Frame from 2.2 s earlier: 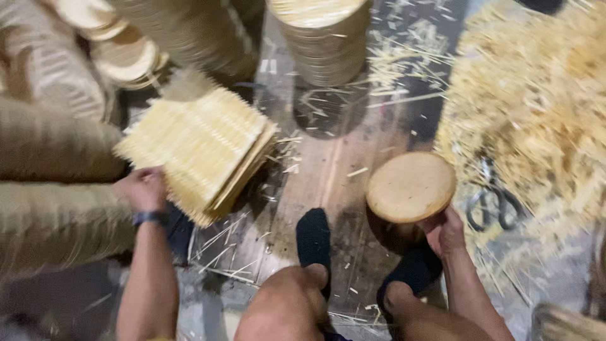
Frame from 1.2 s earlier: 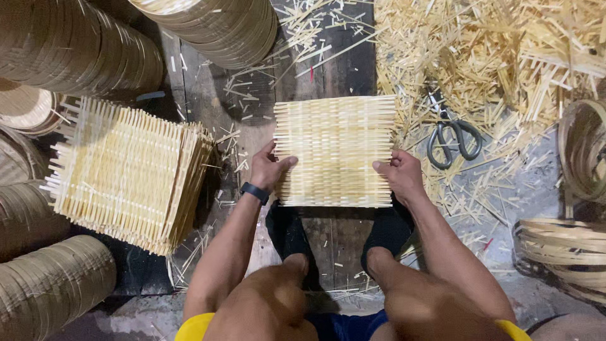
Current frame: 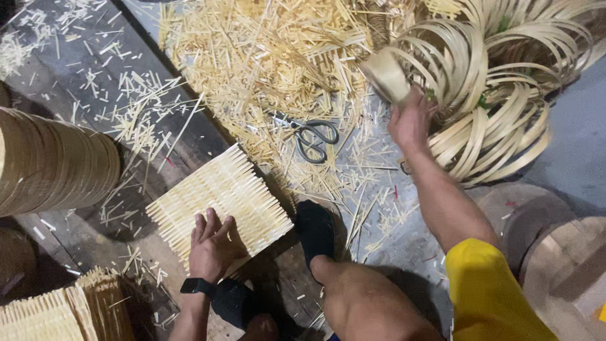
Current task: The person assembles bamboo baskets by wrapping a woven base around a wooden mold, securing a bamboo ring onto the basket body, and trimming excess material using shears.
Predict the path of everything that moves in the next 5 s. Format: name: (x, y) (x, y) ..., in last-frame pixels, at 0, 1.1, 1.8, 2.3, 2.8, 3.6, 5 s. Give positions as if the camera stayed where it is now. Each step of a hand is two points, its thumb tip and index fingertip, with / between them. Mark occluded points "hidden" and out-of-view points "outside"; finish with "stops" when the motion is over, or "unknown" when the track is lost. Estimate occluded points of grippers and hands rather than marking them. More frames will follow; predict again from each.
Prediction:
woven bamboo mat: (220, 210) (218, 213) (214, 224) stops
thin bamboo ring: hidden (419, 79) (229, 174) outside (224, 285) (214, 271) (223, 217)
bunch of loose bamboo rings: (436, 68) (353, 113) (327, 123) stops
left hand: (241, 252)/(231, 218) (240, 255)/(228, 219) (110, 234)/(141, 192) outside/(84, 292) (93, 261)/(157, 258) (136, 255)/(143, 271) (187, 242)/(181, 244)
right hand: (396, 107)/(414, 86) (439, 61)/(424, 90) (317, 135)/(334, 101) (131, 326)/(113, 313) (143, 267)/(148, 244) (219, 208)/(228, 216) (250, 188)/(252, 181)

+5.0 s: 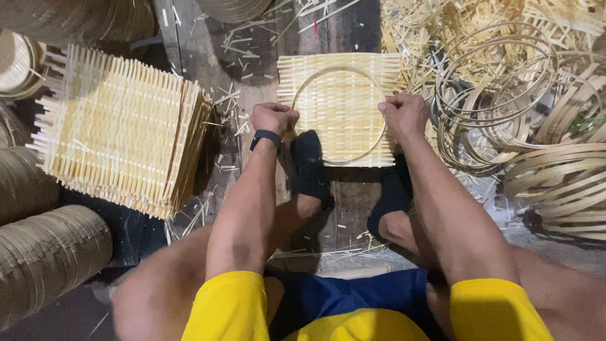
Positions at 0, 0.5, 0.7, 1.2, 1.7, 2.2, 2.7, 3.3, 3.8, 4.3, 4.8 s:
round wooden mold: hidden hidden hidden hidden hidden hidden hidden (330, 83) (333, 96) (340, 100) (350, 103)
woven bamboo mat: (338, 110) (338, 110) (338, 110) (343, 103) (344, 99) (342, 105) (341, 112) (329, 87) (333, 100) (345, 98) (354, 99)
large metal shears: (437, 88) (437, 88) (437, 88) (437, 88) (437, 88) (437, 88) (437, 88) (437, 88) (437, 88) (435, 97) (422, 134)
bunch of loose bamboo rings: (492, 95) (492, 95) (492, 95) (492, 95) (492, 95) (492, 95) (492, 95) (506, 122) (541, 111) stops
left hand: (295, 113)/(287, 112) (293, 115)/(289, 113) (293, 116)/(288, 115) (345, 68)/(343, 66) (344, 63)/(342, 61) (337, 62)/(335, 66) (336, 59)/(325, 76) (326, 126)/(333, 118) (355, 102)/(299, 86) (358, 106)/(324, 66) (368, 120)/(350, 71)
right hand: (381, 104)/(387, 100) (381, 108)/(386, 105) (375, 109)/(380, 101) (317, 162)/(320, 125) (322, 147)/(321, 127) (340, 102)/(355, 70) (365, 59)/(368, 69) (527, 116)/(509, 106) (414, 156)/(413, 140) (431, 121)/(452, 104) (421, 143)/(437, 142)

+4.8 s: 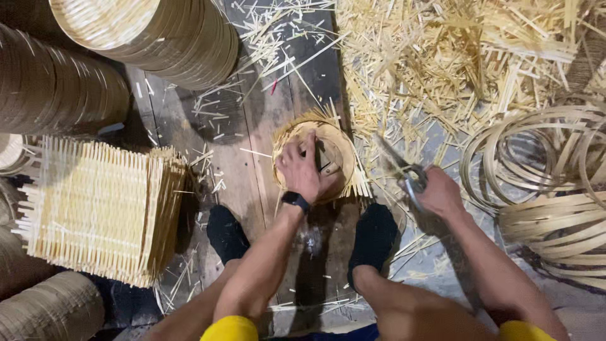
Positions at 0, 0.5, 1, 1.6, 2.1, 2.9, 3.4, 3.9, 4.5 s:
round wooden mold: (316, 159) (322, 162) (331, 165) (335, 164) (330, 162) (330, 165) (322, 171) (324, 166) (321, 165)
woven bamboo mat: (318, 157) (323, 160) (330, 165) (333, 163) (328, 164) (326, 165) (321, 170) stops
large metal shears: (405, 172) (383, 147) (380, 141) (389, 137) (369, 132) (366, 132) (367, 145) (372, 138) (363, 134)
left hand: (339, 172)/(310, 130) (343, 176)/(324, 135) (342, 181)/(342, 137) (339, 182)/(322, 134) (356, 172)/(328, 142) (335, 197)/(347, 162) (345, 182)/(317, 144) (331, 191)/(338, 146) (343, 178)/(317, 141)
right hand: (402, 186)/(421, 180) (388, 152)/(403, 140) (383, 152)/(399, 138) (399, 145)/(410, 139) (381, 138)/(394, 128) (377, 136)/(393, 130) (388, 148)/(396, 149) (390, 147)/(397, 137) (380, 143)/(387, 132)

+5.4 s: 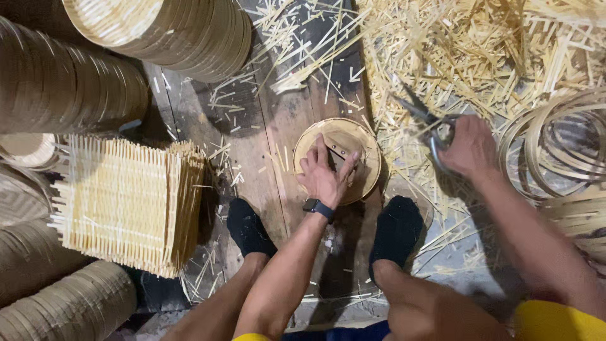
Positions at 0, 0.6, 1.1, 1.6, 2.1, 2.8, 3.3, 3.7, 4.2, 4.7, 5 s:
round wooden mold: (338, 160) (346, 161) (349, 165) (342, 170) (348, 160) (362, 150) (432, 150) (447, 149) (446, 146) (447, 146) (403, 140)
woven bamboo mat: (337, 160) (345, 161) (347, 166) (343, 169) (350, 160) (347, 136) (318, 154) (320, 136) outside outside outside
thin bamboo ring: (337, 160) (345, 161) (348, 166) (343, 169) (349, 160) (346, 137) (317, 154) (319, 137) outside outside outside
large metal shears: (429, 123) (457, 104) stops
left hand: (357, 156)/(318, 134) (343, 118)/(335, 107) (357, 122)/(350, 122) (305, 164)/(300, 163) (326, 190)/(332, 190) (322, 167)/(322, 148) (277, 128)/(279, 129) (346, 181)/(346, 157) (150, 42)/(161, 15) (142, 35)/(157, 10) (282, 116)/(276, 103)
right hand: (431, 139)/(456, 129) (428, 150)/(440, 136) (386, 153)/(390, 155) (381, 173)/(384, 173) (379, 182)/(379, 190) (359, 158)/(354, 151) (429, 155)/(470, 137) (427, 162)/(483, 124) (426, 160)/(480, 124) (430, 161)/(480, 124) (434, 140)/(423, 124)

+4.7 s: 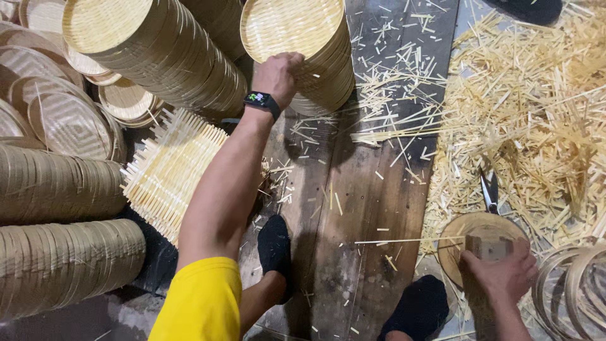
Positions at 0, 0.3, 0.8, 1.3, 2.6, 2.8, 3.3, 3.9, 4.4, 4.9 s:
round wooden mold: (485, 249) (449, 227) (393, 211) (401, 211) hidden hidden hidden hidden hidden hidden
woven bamboo mat: (292, 21) (302, 30) stops
woven bamboo mat: (170, 170) (170, 170) (170, 170) (168, 175) (393, 216) (395, 210) stops
thin bamboo ring: hidden hidden hidden hidden hidden hidden outside (449, 314) (414, 310) (389, 188)
left hand: (282, 66)/(302, 54) (356, 165)/(355, 153) (267, 176)/(257, 161) (205, 176)/(199, 166) (348, 213)/(322, 193) (333, 201)/(310, 183) (376, 194)/(368, 179) (392, 219)/(401, 226) (377, 181)/(377, 227) (323, 163)/(332, 175)
right hand: (466, 256)/(524, 241) (485, 239)/(475, 220) (426, 238)/(423, 238) (472, 257)/(471, 254) (550, 257)/(584, 262) outside outside (429, 252)/(441, 237) (385, 231)/(392, 233) (477, 189)/(451, 200)

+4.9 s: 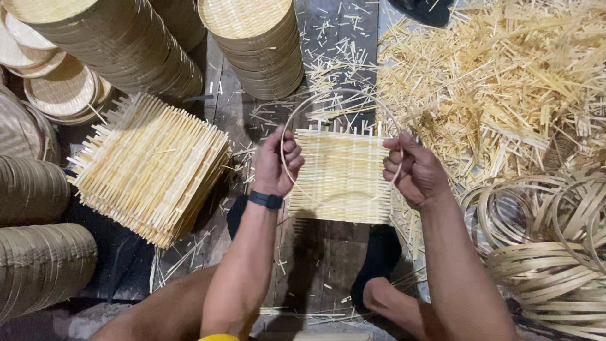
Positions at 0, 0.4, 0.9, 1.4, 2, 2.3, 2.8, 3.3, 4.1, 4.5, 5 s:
thin bamboo ring: (341, 142) (349, 191) (341, 180) (339, 180) (340, 183) (339, 185) (348, 178) (347, 177) (342, 183) (341, 183) (341, 188)
left hand: (282, 127)/(291, 137) (317, 132)/(310, 146) (300, 164)/(298, 161) (302, 173)/(296, 170) (302, 175)/(298, 173) (302, 177)/(298, 175) (343, 145)/(343, 139) (343, 138)/(339, 143) (342, 140)/(332, 149) (337, 133)/(330, 138) (316, 144)/(314, 161)
right hand: (406, 132)/(388, 145) (390, 142)/(392, 163) (379, 174)/(382, 171) (378, 173)/(380, 173) (379, 177)/(382, 176) (378, 180)/(381, 178) (320, 217)/(325, 182) (336, 185)/(347, 167) (358, 140)/(361, 159) (346, 132)/(354, 146) (325, 142)/(334, 149)

